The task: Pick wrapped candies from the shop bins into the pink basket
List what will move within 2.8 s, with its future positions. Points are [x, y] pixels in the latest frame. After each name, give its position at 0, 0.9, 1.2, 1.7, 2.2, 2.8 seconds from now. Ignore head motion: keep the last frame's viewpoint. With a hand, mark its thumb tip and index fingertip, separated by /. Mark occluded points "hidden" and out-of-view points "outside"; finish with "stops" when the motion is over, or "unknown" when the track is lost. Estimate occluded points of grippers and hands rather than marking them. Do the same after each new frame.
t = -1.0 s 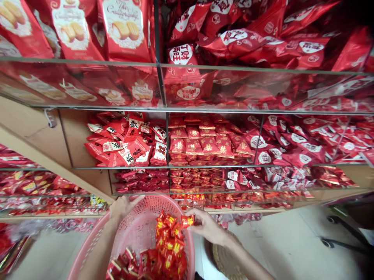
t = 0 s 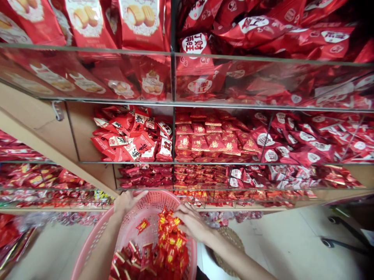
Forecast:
red and yellow wrapped candy: [143, 226] [143, 226] [143, 226] [150, 221] [157, 217] hidden
right hand: [180, 228]/[174, 219] outside/[180, 275] outside/[173, 276] [141, 226]/[140, 228] [159, 220]/[155, 215] [173, 226]/[172, 230]

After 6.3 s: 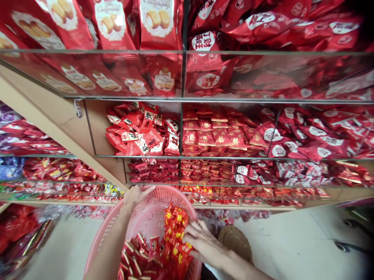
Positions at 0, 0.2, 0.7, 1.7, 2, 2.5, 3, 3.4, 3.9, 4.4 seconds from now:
pink plastic basket: [146, 236] [147, 234] [147, 231] [147, 230] [148, 232] [147, 236] [147, 235] [146, 233] [148, 227] [147, 230]
red and yellow wrapped candy: hidden hidden hidden hidden [197, 195] [177, 213] hidden hidden hidden hidden
right hand: [188, 256]/[184, 245] [187, 254]/[182, 237] [202, 193]/[199, 186] [198, 191]/[196, 185] [197, 199]/[196, 193] [178, 219]/[176, 213] [170, 205]/[168, 207] [195, 194]/[193, 193] [197, 193]/[195, 188] [202, 195]/[199, 190]

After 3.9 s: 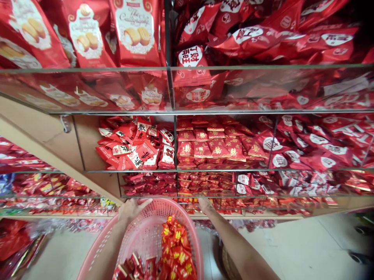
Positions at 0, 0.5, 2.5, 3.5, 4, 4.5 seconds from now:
red and yellow wrapped candy: hidden hidden hidden [189, 216] [181, 217] [174, 219]
right hand: [197, 204]/[195, 198] [202, 207]/[199, 202] [200, 202]/[200, 198] [188, 222]/[185, 207] [171, 217]/[168, 218] [188, 212]/[179, 207]

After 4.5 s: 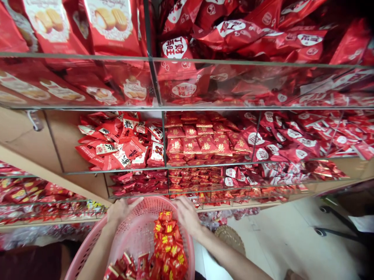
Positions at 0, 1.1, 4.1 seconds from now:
right hand: [179, 208]/[170, 204] [196, 193]/[194, 195] [185, 207]/[185, 198]

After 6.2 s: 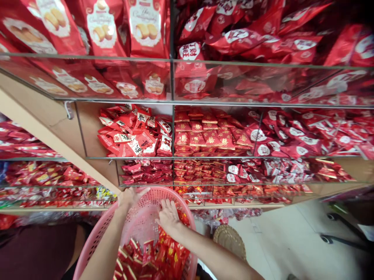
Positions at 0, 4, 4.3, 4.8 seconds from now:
pink plastic basket: [139, 238] outside outside outside
left hand: [144, 191]/[134, 193] [349, 180]/[311, 180] [354, 180]/[316, 181] [347, 177]/[311, 179]

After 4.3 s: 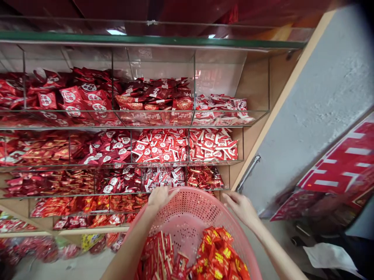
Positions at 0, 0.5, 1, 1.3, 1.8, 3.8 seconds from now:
pink plastic basket: [188, 243] [191, 238] [192, 237] [192, 238] [192, 235] [188, 233]
right hand: [223, 195]/[224, 202] [200, 179]/[190, 175] [198, 179]/[191, 175] [198, 178]/[191, 175] [199, 180]/[190, 175] [179, 208]/[181, 210]

